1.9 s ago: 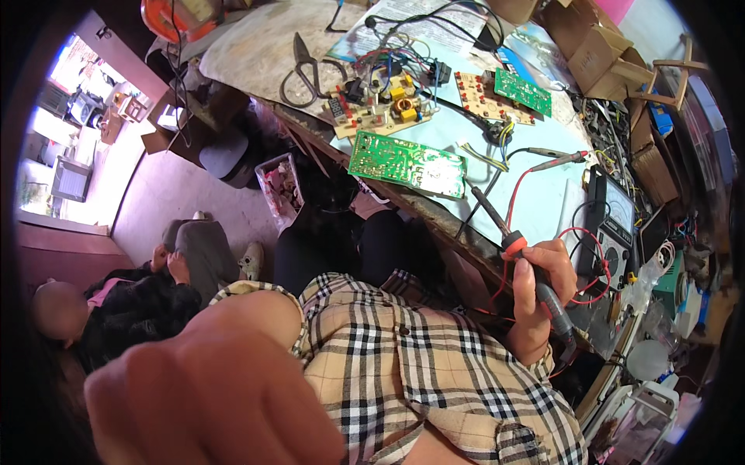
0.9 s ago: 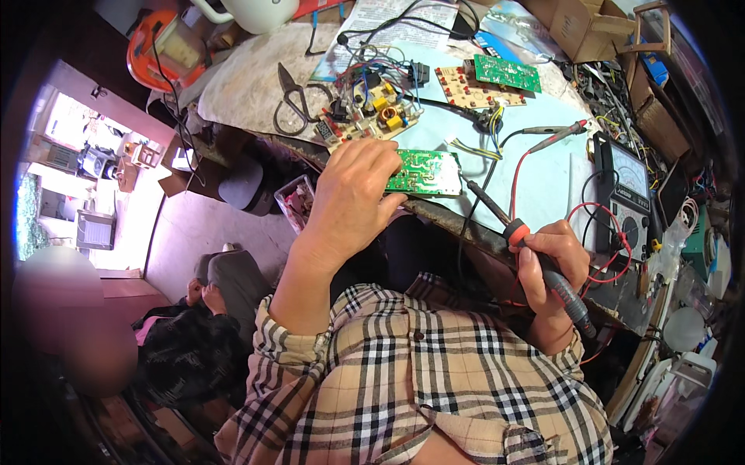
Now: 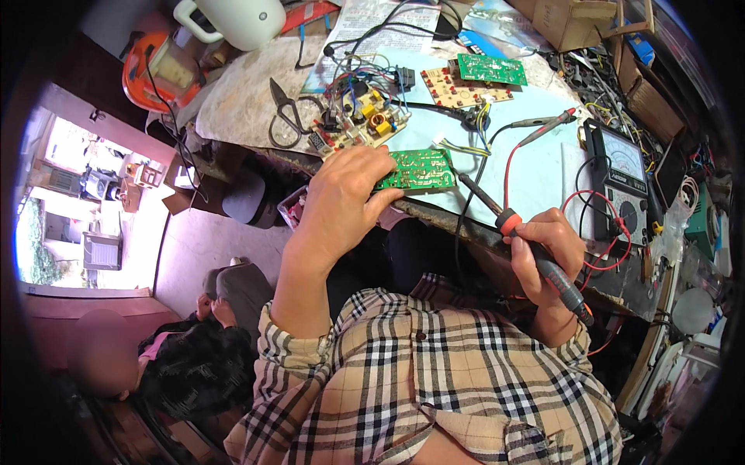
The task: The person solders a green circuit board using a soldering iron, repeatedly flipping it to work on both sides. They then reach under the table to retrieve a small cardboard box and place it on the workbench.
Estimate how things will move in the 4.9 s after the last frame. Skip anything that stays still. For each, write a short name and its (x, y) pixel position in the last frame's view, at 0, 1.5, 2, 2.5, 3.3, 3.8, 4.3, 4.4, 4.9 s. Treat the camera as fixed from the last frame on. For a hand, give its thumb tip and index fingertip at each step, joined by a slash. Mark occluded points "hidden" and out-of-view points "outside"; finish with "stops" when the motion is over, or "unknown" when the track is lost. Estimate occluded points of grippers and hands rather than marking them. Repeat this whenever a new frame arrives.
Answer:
green and beige circuit board: (402, 170) (419, 177) stops
gray and orange soldering iron: (511, 226) (519, 230) (514, 234) (507, 232) (509, 231) (510, 231) (510, 232) (512, 233) (522, 236)
left hand: (393, 194)/(389, 165) (391, 146)/(385, 143) (402, 140)/(389, 142) (396, 130)/(386, 133) (407, 195)/(403, 139) (398, 195)/(398, 143) (396, 193)/(393, 144) (397, 194)/(400, 141) (395, 196)/(403, 149)

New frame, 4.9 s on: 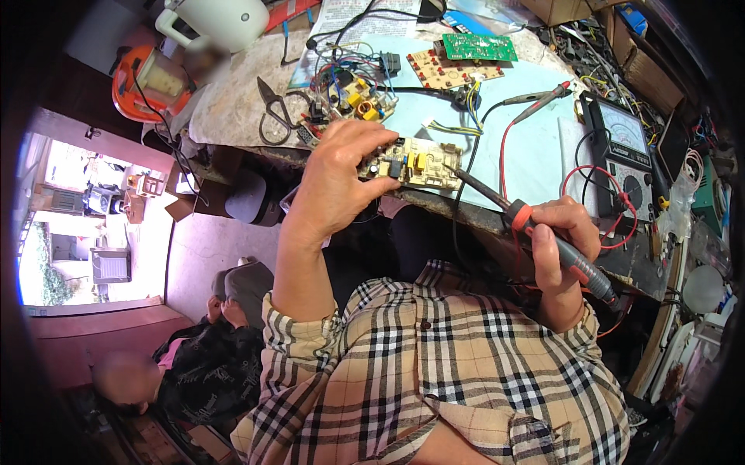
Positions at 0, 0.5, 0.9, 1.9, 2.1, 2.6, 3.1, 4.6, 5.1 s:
green and beige circuit board: (410, 162) (404, 158) (405, 160) (393, 175) (392, 179) (393, 181) stops
gray and orange soldering iron: (521, 217) (512, 220) (514, 218) (512, 209) (495, 208) (486, 207) (480, 209) (488, 206) (487, 208)
left hand: (388, 184)/(392, 135) (386, 186)/(375, 141) (393, 185)/(375, 150) (371, 163)/(383, 185) (372, 169)/(382, 185) (377, 172)/(385, 175) (387, 191)/(384, 155) (387, 192)/(386, 163) (386, 192)/(391, 161)
right hand: (536, 226)/(542, 217) (525, 230)/(530, 223) (528, 229)/(535, 220) (519, 226)/(528, 210) (499, 230)/(510, 211) (488, 232)/(500, 210) (482, 234)/(492, 213) (494, 224)/(501, 211) (495, 225)/(502, 212)

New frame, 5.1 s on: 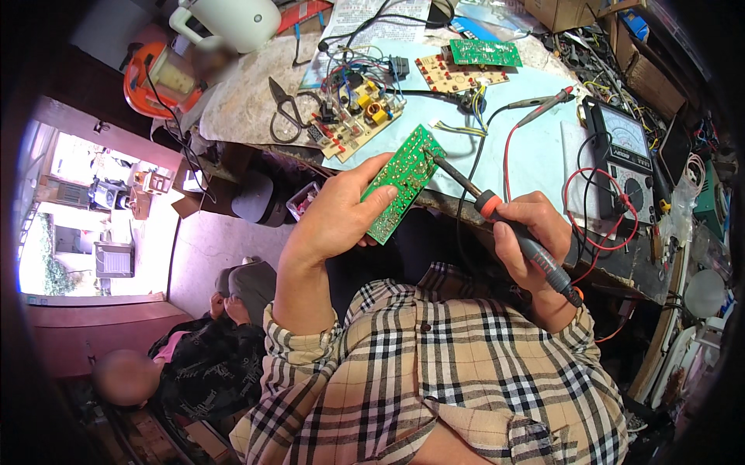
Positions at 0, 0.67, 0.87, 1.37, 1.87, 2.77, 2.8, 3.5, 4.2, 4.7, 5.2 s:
green and beige circuit board: (402, 183) (401, 183) (401, 183) (401, 183) (401, 183) (403, 183) (403, 183) (401, 183) (396, 163) (399, 169) (400, 169)
left hand: (393, 190)/(397, 161) (395, 193)/(396, 163) (395, 194)/(396, 165) (396, 190)/(399, 162) (394, 192)/(398, 164) (396, 191)/(396, 164) (396, 192)/(396, 164) (395, 190)/(397, 163) (396, 196)/(382, 142) (397, 199)/(384, 147) (397, 199)/(386, 148)

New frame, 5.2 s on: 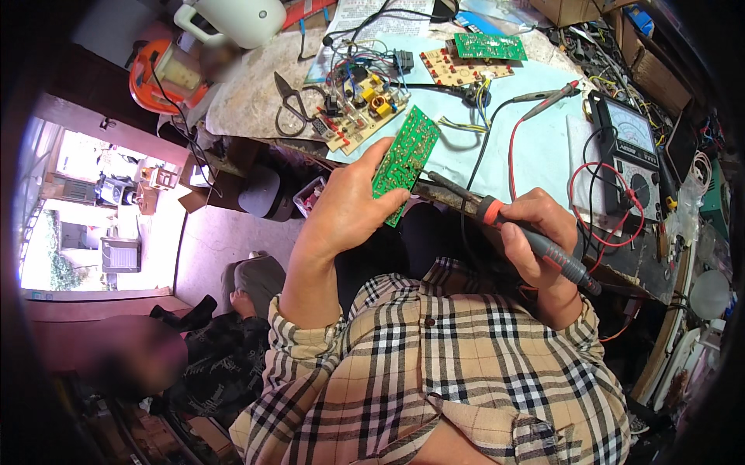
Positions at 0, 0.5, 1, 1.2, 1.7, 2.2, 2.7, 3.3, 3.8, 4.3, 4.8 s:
green and beige circuit board: (404, 163) (403, 163) (404, 163) (404, 163) (403, 163) (404, 163) (405, 163) (405, 165) (406, 158) (413, 151) (415, 149)
gray and orange soldering iron: (492, 212) (491, 210) (491, 209) (489, 210) (489, 210) (489, 210) (488, 210) (488, 210) (496, 210) (509, 199) (510, 198)
left hand: (401, 193)/(390, 141) (398, 194)/(387, 141) (396, 194)/(387, 140) (396, 194)/(387, 140) (398, 195)/(388, 140) (397, 195)/(386, 141) (397, 197)/(386, 142) (401, 197)/(384, 145) (408, 192)/(389, 143) (416, 190)/(391, 148) (419, 191)/(391, 151)
right hand: (504, 228)/(507, 214) (503, 223)/(506, 213) (501, 225)/(506, 213) (499, 225)/(504, 213) (499, 227)/(503, 215) (499, 223)/(505, 214) (498, 222)/(504, 213) (497, 224)/(503, 215) (505, 217)/(509, 208) (519, 205)/(516, 198) (522, 206)/(519, 197)

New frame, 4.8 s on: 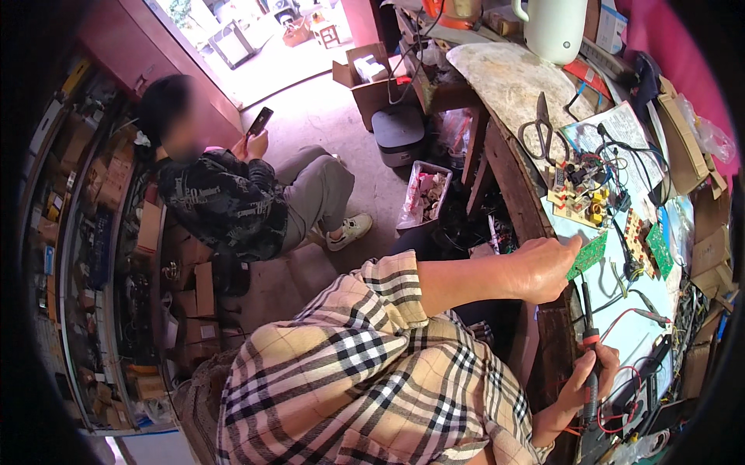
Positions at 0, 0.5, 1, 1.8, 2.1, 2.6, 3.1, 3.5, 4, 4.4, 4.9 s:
green and beige circuit board: (583, 258) (584, 260) (573, 256) (568, 258) (567, 258) (564, 257) (565, 256) (570, 259) (566, 249) (576, 242) (566, 240)
left hand: (559, 282)/(568, 240) (550, 288)/(569, 236) (547, 289)/(565, 234) (548, 288)/(565, 235) (547, 287)/(564, 232) (544, 284)/(567, 237) (546, 283)/(567, 239) (548, 277)/(571, 237) (544, 266)/(547, 242) (548, 250)/(554, 242) (534, 239)/(551, 237)
right hand: (593, 353)/(594, 346) (594, 353)/(595, 344) (574, 350)/(587, 346) (572, 351)/(588, 346) (568, 350)/(584, 344) (570, 349)/(586, 344) (569, 352)/(585, 346) (575, 352)/(588, 348) (581, 355)/(593, 350) (593, 361)/(601, 355) (594, 361)/(600, 355)

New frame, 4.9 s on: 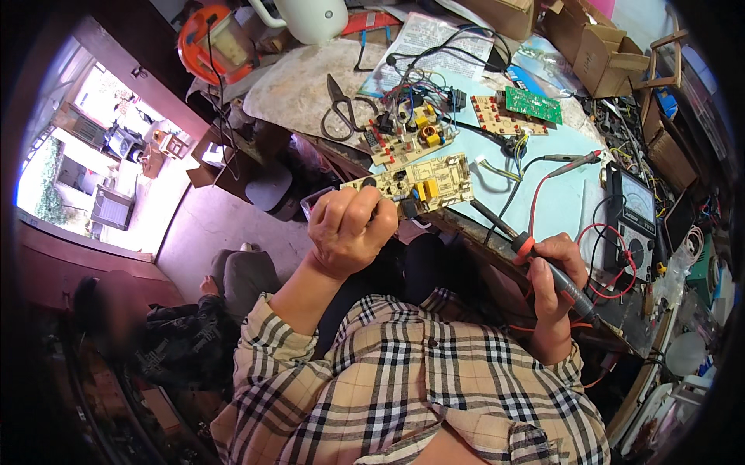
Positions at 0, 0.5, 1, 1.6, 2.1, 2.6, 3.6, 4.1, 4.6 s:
green and beige circuit board: (407, 188) (413, 195) (407, 199) (410, 190) (421, 201) stops
gray and orange soldering iron: (525, 246) (523, 248) (524, 247) (521, 248) (508, 248) stops
left hand: (378, 213)/(386, 201) (373, 214)/(382, 195) (377, 214)/(390, 183) (414, 211)/(415, 202) (429, 223)/(429, 215) stops
right hand: (536, 260)/(537, 250) (534, 262)/(536, 251) (535, 263)/(536, 252) (530, 264)/(533, 253) (515, 266)/(521, 253) (505, 266)/(512, 254) (502, 267)/(510, 253) (505, 265)/(513, 252) (510, 265)/(517, 254)

